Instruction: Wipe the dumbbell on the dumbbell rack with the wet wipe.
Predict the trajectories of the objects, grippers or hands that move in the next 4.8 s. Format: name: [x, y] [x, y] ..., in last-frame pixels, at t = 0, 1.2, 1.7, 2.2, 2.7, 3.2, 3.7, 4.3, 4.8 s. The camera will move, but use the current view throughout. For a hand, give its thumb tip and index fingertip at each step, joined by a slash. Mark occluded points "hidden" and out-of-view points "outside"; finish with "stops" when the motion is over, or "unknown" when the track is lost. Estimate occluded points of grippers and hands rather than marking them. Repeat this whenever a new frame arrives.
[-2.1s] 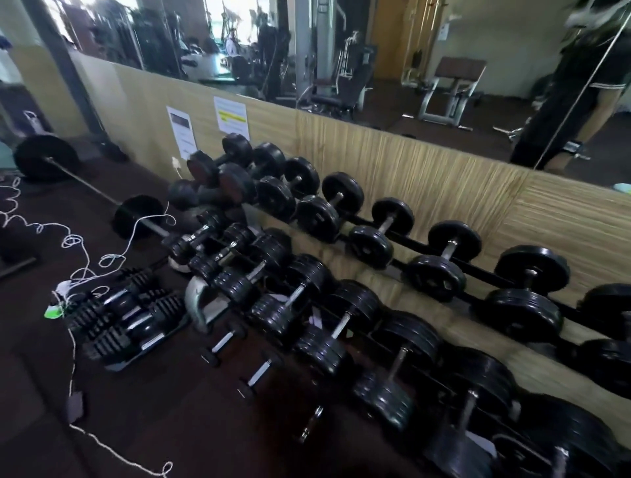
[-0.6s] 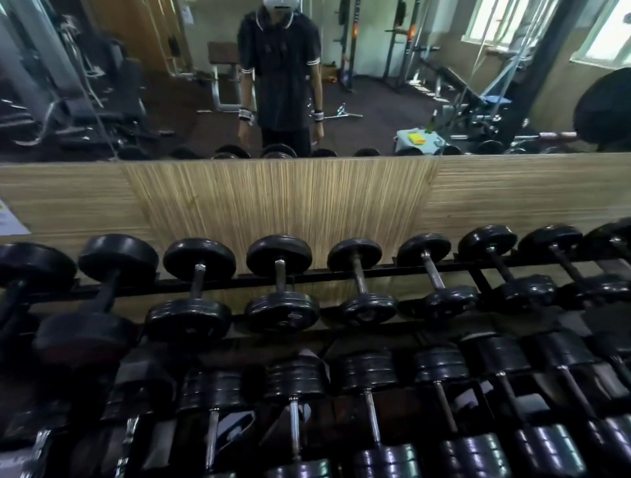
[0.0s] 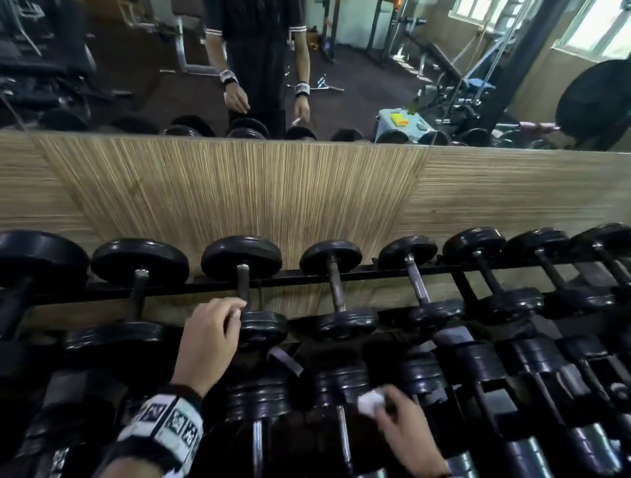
white wet wipe: hidden [349, 310] [335, 300] [351, 308] [352, 308] [338, 294] [330, 313] stops

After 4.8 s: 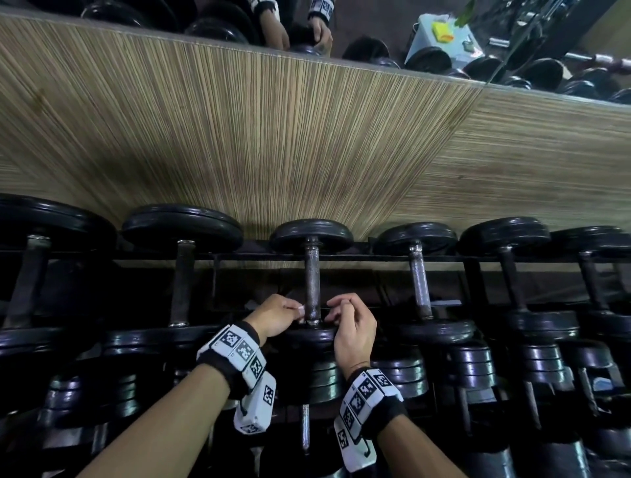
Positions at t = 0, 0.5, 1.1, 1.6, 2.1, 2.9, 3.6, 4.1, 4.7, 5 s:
white wet wipe: [301, 316] [321, 312] [327, 271] [323, 258] [335, 259] [303, 256] [323, 256] [304, 269] [302, 259] [300, 255]
left hand: [306, 310]/[306, 323] [318, 309]/[319, 316] [192, 291]/[196, 290] [195, 293]/[199, 295] [196, 293]/[201, 299] [196, 292]/[202, 298] [198, 291]/[203, 298] [306, 278]/[304, 260] [302, 261]/[309, 258] [296, 255]/[301, 251]
right hand: [347, 305]/[329, 307] [325, 312]/[317, 309] [324, 275]/[325, 279] [320, 255]/[318, 271] [338, 260]/[336, 269] [309, 259]/[307, 258] [321, 247]/[319, 260] [313, 276]/[304, 266] [333, 282]/[324, 284] [334, 283]/[325, 286]

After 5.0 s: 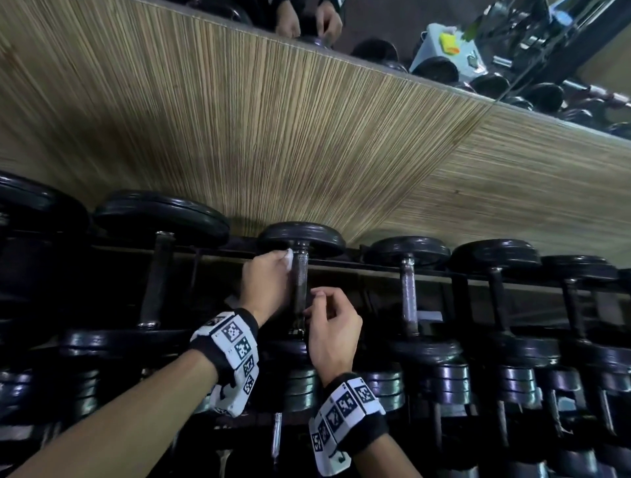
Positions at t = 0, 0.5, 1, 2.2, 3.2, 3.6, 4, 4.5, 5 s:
white wet wipe: [289, 258] [284, 264] [301, 254] [313, 267] [314, 282] [314, 290] [312, 296] [310, 295] [312, 321]
left hand: [284, 258]/[290, 253] [277, 262]/[279, 259] [303, 264]/[309, 253] [307, 271]/[315, 263] [127, 276]/[134, 272] [127, 274]/[139, 275] stops
right hand: [322, 293]/[312, 295] [320, 293]/[311, 295] [321, 292]/[311, 294] [314, 288]/[325, 265] [312, 282]/[305, 289] [311, 289]/[307, 301] [309, 294]/[309, 310] [304, 296]/[302, 310] [307, 318]/[309, 331]

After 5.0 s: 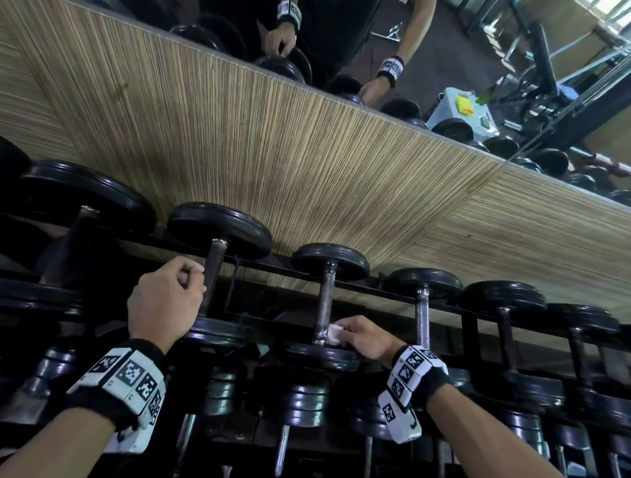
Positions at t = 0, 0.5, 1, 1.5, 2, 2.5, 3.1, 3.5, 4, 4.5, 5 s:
white wet wipe: [334, 334] [337, 287] [338, 286] [341, 282] [341, 296] [335, 319] [322, 334] [325, 282] [333, 323] [321, 276] [317, 280]
left hand: [195, 268]/[202, 275] [194, 268]/[202, 273] [195, 268]/[202, 273] [194, 269]/[202, 272] [192, 269]/[201, 272] [194, 268]/[202, 273] [193, 268]/[201, 273] [194, 268]/[201, 274] [328, 330]/[332, 317] [318, 282]/[319, 292] [316, 278]/[322, 280]
right hand: [330, 331]/[332, 343] [337, 293]/[335, 304] [340, 289]/[334, 298] [347, 283]/[341, 283] [343, 297]/[345, 301] [341, 316]/[340, 318] [321, 336]/[319, 338] [321, 281]/[326, 294] [337, 322]/[337, 314] [422, 326]/[420, 331] [433, 326]/[428, 336]

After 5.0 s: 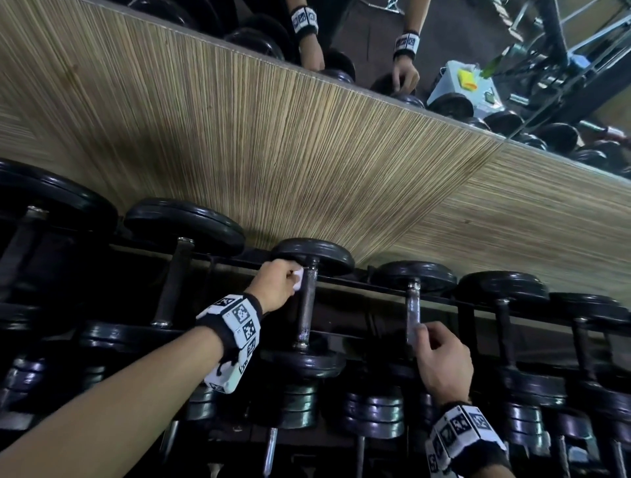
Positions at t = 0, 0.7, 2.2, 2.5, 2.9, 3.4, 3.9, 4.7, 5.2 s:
white wet wipe: [297, 278] [294, 299] [290, 318] [288, 327] [292, 310] [288, 338] [256, 325] [191, 309] [179, 316]
left hand: [295, 276]/[303, 278] [291, 304]/[300, 308] [292, 316]/[297, 325] [290, 325]/[290, 339] [291, 310]/[300, 308] [287, 331]/[286, 344] [251, 318]/[256, 317] outside outside
right hand: [422, 325]/[417, 335] [427, 326]/[420, 335] [429, 327]/[423, 335] [429, 327]/[423, 334] [430, 327]/[425, 334] [432, 328]/[426, 335] [307, 310]/[301, 302] [190, 313]/[190, 317] [170, 318]/[179, 327]

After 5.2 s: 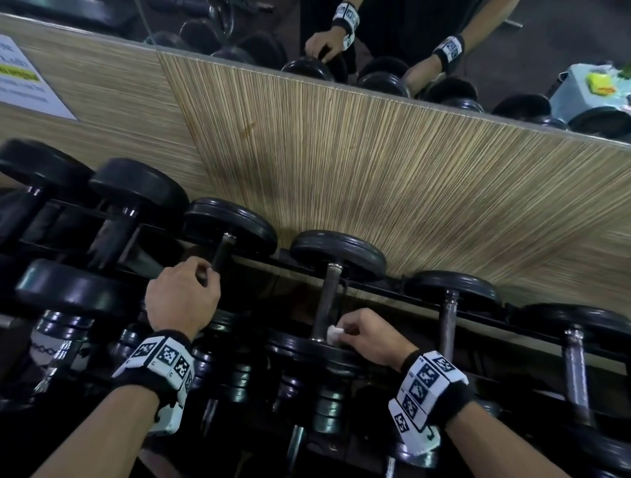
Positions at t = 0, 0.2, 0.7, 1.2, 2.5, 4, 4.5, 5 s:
white wet wipe: [334, 335] [314, 329] [344, 335] [335, 335] [305, 329] [346, 280] [312, 280] [319, 286]
left hand: [212, 270]/[208, 270] [211, 271]/[209, 272] [210, 271]/[208, 275] [227, 278]/[218, 275] [307, 332]/[308, 331] [296, 306]/[313, 314] [302, 305]/[314, 312] [308, 283]/[308, 282]
right hand: [326, 336]/[334, 346] [312, 330]/[320, 337] [344, 336]/[341, 342] [328, 335]/[333, 347] [353, 332]/[337, 335] [345, 275]/[339, 291] [324, 282]/[322, 296] [334, 293]/[326, 295]

